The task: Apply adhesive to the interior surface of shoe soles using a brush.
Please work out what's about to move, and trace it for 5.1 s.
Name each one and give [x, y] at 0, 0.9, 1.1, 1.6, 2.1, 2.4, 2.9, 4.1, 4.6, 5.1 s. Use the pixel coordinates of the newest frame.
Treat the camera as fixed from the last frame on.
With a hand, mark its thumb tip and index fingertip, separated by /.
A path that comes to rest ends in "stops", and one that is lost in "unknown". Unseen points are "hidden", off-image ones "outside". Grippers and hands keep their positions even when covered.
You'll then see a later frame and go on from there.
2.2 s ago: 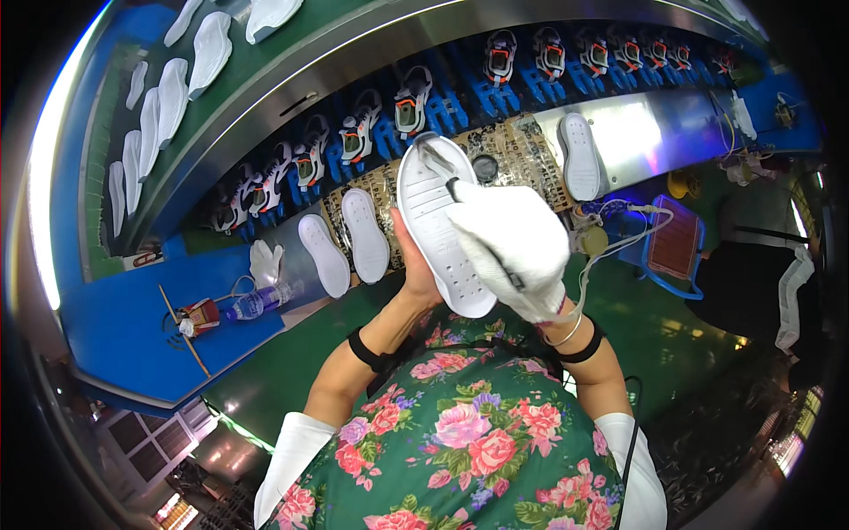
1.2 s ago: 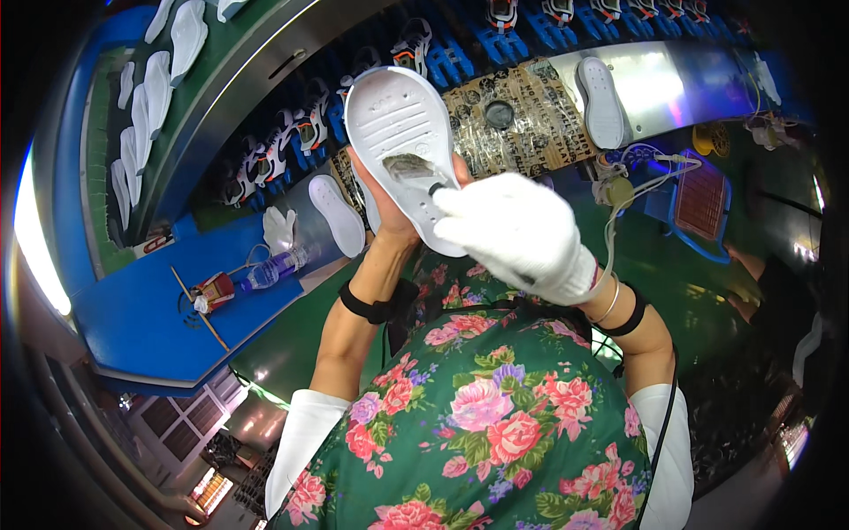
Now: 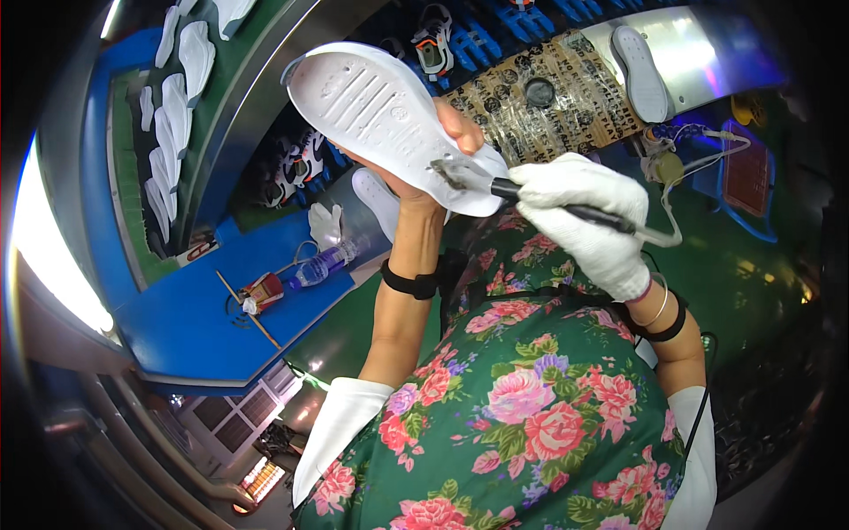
glue brush with feed tube: [511, 191] [518, 181] [539, 179] [518, 195] [552, 196] [563, 123] [570, 146] [548, 86] [517, 169] [523, 168]
white shoe sole: [394, 127] [424, 110] [425, 108] [469, 104] [502, 135] [500, 135] [499, 114] [515, 125] [472, 108] [461, 91]
left hand: [330, 159]/[443, 115] [351, 136]/[464, 96] [348, 130]/[455, 83] [382, 87]/[499, 75] [435, 96]/[529, 105] [475, 124]/[508, 109] [435, 122]/[487, 98] [478, 137]/[531, 114] [439, 122]/[505, 85] [419, 110]/[496, 70]
right hand: [529, 214]/[523, 198] [542, 209]/[538, 193] [554, 198]/[550, 179] [543, 232]/[532, 217] [570, 213]/[567, 191] [571, 142]/[568, 125] [571, 167]/[570, 142] [575, 136]/[567, 113] [559, 177]/[549, 162] [553, 204]/[543, 188]

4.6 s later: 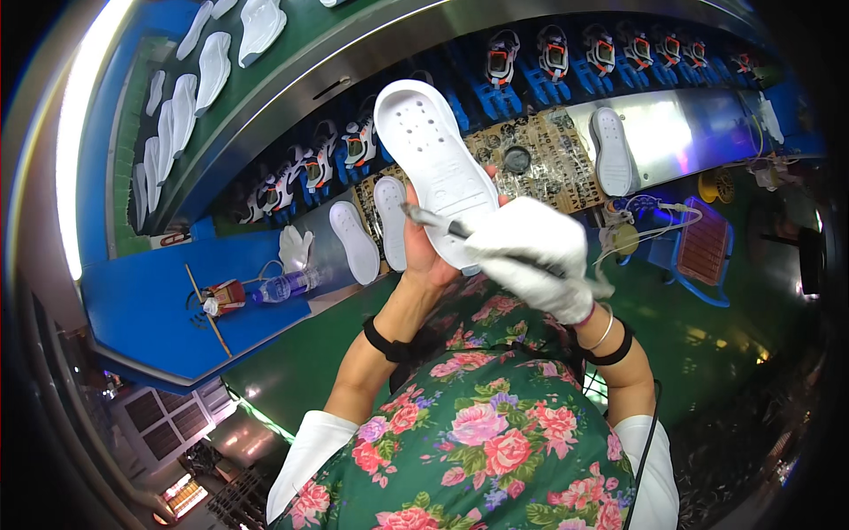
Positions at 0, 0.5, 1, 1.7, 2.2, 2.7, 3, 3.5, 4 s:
glue brush with feed tube: [460, 231] [466, 230] [508, 257] [482, 276] [494, 263] [569, 129] [505, 241] [522, 270] [615, 174]
white shoe sole: [436, 172] [432, 156] [452, 159] [481, 164] [480, 151] [508, 175] [503, 152] [517, 137] [506, 130]
left hand: [406, 180]/[469, 155] [391, 166]/[464, 141] [393, 158]/[477, 141] [423, 133]/[505, 138] [426, 128]/[502, 127] [460, 153]/[526, 158] [443, 128]/[513, 131] [459, 112]/[523, 115] [467, 114]/[514, 105]
right hand: [496, 241]/[488, 227] [488, 263]/[478, 248] [497, 281]/[496, 266] [508, 295]/[500, 284] [517, 263]/[509, 248] [574, 150]/[575, 132] [531, 273]/[522, 261] [549, 269]/[551, 259] [642, 193]/[635, 170]

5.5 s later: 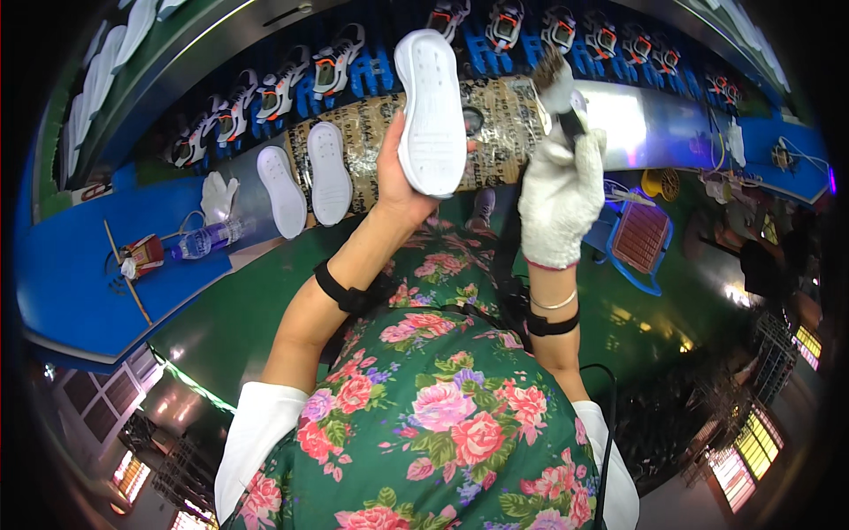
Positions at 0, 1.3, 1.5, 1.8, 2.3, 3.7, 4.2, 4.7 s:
glue brush with feed tube: [568, 117] [596, 156] [598, 160] [606, 168] [615, 155] [609, 139] [613, 135] [604, 138]
white shoe sole: [431, 114] [386, 145] stops
left hand: [394, 117]/[443, 106] outside unknown
right hand: [588, 143]/[591, 122] [604, 168]/[611, 163] [603, 172]/[610, 166] [611, 180]/[617, 172] [621, 167]/[624, 160] [613, 147]/[615, 140] [619, 143]/[619, 136] [611, 147]/[611, 138]

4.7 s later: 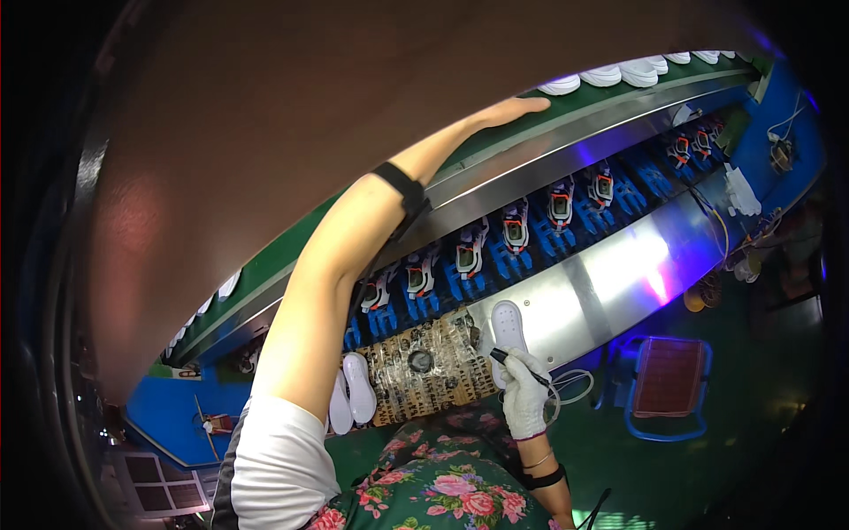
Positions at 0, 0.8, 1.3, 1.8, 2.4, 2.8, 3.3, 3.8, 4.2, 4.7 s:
glue brush with feed tube: [501, 356] [470, 360] [490, 363] [474, 370] [419, 382] [370, 399] [337, 383] [363, 383] [493, 351] [575, 330]
white shoe sole: [560, 85] [560, 85] [424, 103] [328, 208] [358, 393] [370, 405] [363, 405] [360, 404] [458, 383] [548, 355]
left hand: [540, 111]/[519, 62] [324, 184]/[311, 168] [451, 146]/[439, 116] [288, 232]/[300, 209] [358, 407]/[383, 379] [333, 377]/[390, 376] [324, 388]/[379, 373] [329, 370]/[384, 361] [366, 174]/[396, 160] [396, 78]/[390, 57]
right hand: [510, 362]/[512, 352] [481, 363]/[481, 352] [500, 369]/[500, 358] [485, 373]/[486, 363] [435, 390]/[434, 377] [382, 414]/[380, 400] [351, 413]/[337, 404] [376, 406]/[369, 394] [491, 375]/[495, 353] [569, 352]/[579, 332]

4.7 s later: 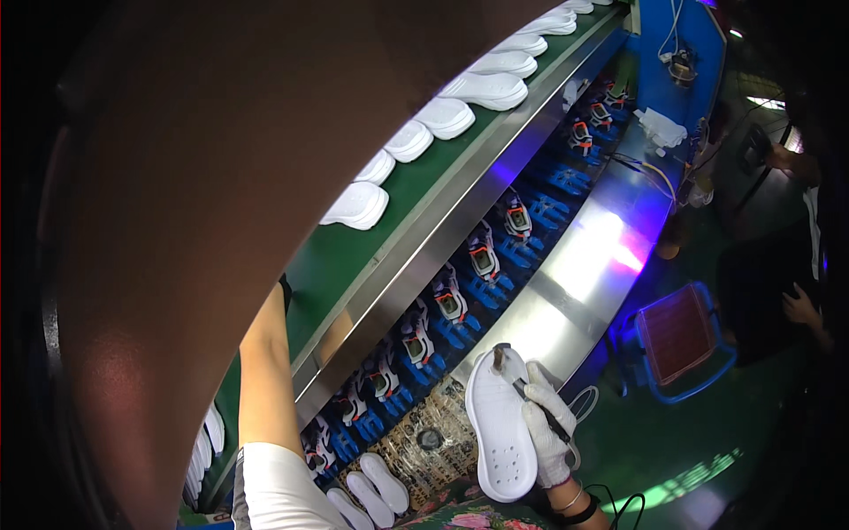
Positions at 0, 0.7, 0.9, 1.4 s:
glue brush with feed tube: [523, 388] [490, 406] [493, 409] [482, 410]
white shoe sole: [501, 424] [474, 444] [477, 447] [469, 450]
white shoe sole: [353, 205] [349, 202] [334, 219] [321, 237]
left hand: [289, 204]/[277, 185] [385, 211]/[380, 178] [372, 233]/[368, 209] [396, 199]/[377, 162]
right hand: [525, 410]/[526, 390] [500, 422]/[494, 403] [503, 425]/[497, 406] [493, 429]/[484, 411]

